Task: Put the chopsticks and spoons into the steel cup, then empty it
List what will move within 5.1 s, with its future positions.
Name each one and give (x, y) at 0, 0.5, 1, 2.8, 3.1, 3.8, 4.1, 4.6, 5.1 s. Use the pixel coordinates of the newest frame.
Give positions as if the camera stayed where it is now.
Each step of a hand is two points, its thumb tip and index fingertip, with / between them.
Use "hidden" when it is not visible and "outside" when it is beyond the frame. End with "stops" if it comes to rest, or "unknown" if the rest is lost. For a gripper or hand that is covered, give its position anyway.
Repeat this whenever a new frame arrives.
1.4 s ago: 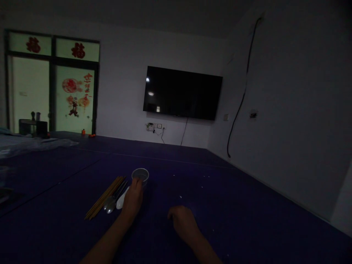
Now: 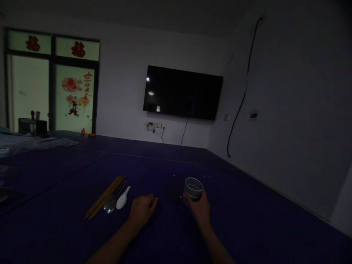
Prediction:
left hand: (155, 199)/(152, 207) (148, 194)/(146, 198) (127, 185)/(127, 183) (115, 186)/(113, 192) (114, 187)/(114, 192) (116, 186)/(115, 190) stops
right hand: (186, 193)/(197, 186) (185, 193)/(205, 183) (183, 196)/(188, 182) (166, 208)/(168, 220) stops

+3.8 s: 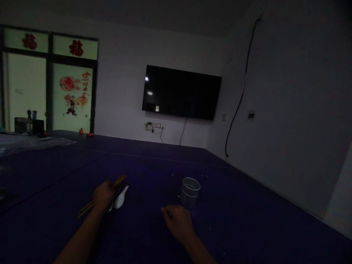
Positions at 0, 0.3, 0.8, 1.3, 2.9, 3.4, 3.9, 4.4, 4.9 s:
bundle of wooden chopsticks: (103, 196) (104, 194) (104, 195) (104, 195) (101, 196) (100, 196) (99, 192) (95, 198) (103, 183)
left hand: (114, 186)/(113, 190) (112, 186)/(112, 187) (115, 186)/(112, 190) (114, 187)/(114, 189) (110, 188)/(109, 189) (107, 189)/(108, 188) (108, 184)/(105, 185) (104, 190)/(105, 192) (109, 175)/(110, 171)

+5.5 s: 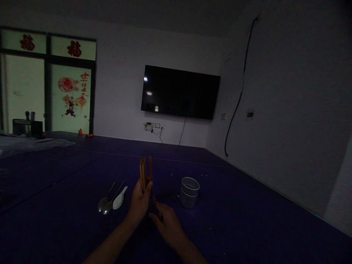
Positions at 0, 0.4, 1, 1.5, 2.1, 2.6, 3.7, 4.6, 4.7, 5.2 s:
bundle of wooden chopsticks: (146, 183) (154, 190) (154, 192) (153, 189) (158, 190) (155, 190) (161, 190) stops
left hand: (151, 181)/(150, 178) (160, 188)/(159, 184) (160, 192)/(162, 187) (159, 189)/(158, 191) (161, 192)/(164, 190) (161, 193)/(165, 197) (163, 195)/(165, 193) (162, 194)/(164, 189) (161, 194)/(163, 189) (162, 197)/(164, 193)
right hand: (151, 216)/(148, 204) (151, 213)/(145, 213) (154, 213)/(151, 217) (153, 212)/(149, 204) (156, 207)/(152, 197) (153, 214)/(149, 206) (155, 210)/(153, 213) (157, 207)/(154, 214) (156, 207)/(155, 215) (157, 208)/(155, 219)

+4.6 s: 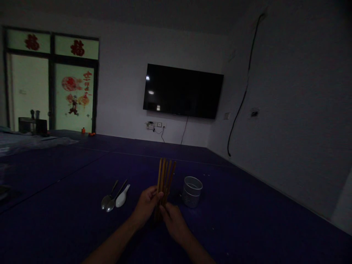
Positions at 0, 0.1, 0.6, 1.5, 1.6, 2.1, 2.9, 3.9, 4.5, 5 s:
left hand: (165, 193)/(166, 188) (164, 192)/(166, 188) (165, 195)/(166, 192) (166, 197)/(168, 194) (165, 197)/(168, 192) (166, 200)/(168, 193) stops
right hand: (159, 205)/(157, 212) (159, 205)/(157, 213) (160, 206)/(158, 217) (159, 206)/(158, 220) (159, 206)/(159, 220) (161, 206)/(159, 222) (160, 207)/(157, 220) (159, 207)/(162, 220) stops

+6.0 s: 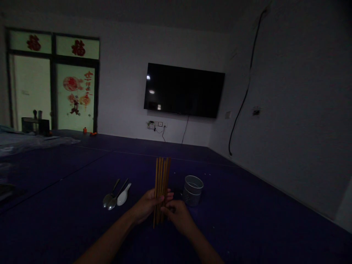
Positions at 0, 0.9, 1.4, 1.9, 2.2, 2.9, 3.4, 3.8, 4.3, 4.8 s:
bundle of wooden chopsticks: (161, 191) (161, 191) (159, 192) (159, 212) (159, 211) (158, 215) stops
left hand: (165, 198)/(170, 191) (165, 198)/(169, 191) (164, 196)/(167, 190) (162, 209)/(166, 212) (160, 204)/(163, 206) (157, 203)/(161, 204) (157, 204)/(153, 208) (158, 207)/(153, 209) (157, 204)/(154, 207) (155, 206)/(155, 206)
right hand: (160, 208)/(163, 216) (160, 207)/(163, 217) (159, 208)/(163, 218) (160, 219)/(161, 228) (161, 217)/(162, 227) (161, 220)/(164, 229) (160, 219)/(166, 231) (163, 217)/(170, 229) (163, 216)/(167, 220) (164, 216)/(159, 215)

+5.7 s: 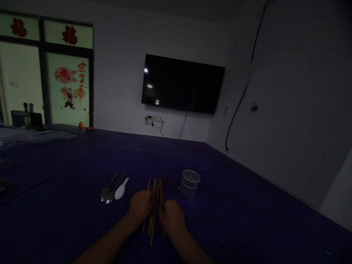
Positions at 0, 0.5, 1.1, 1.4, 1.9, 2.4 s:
pair of wooden chopsticks: (162, 204) (165, 202) (169, 199) (169, 196) (159, 198) hidden

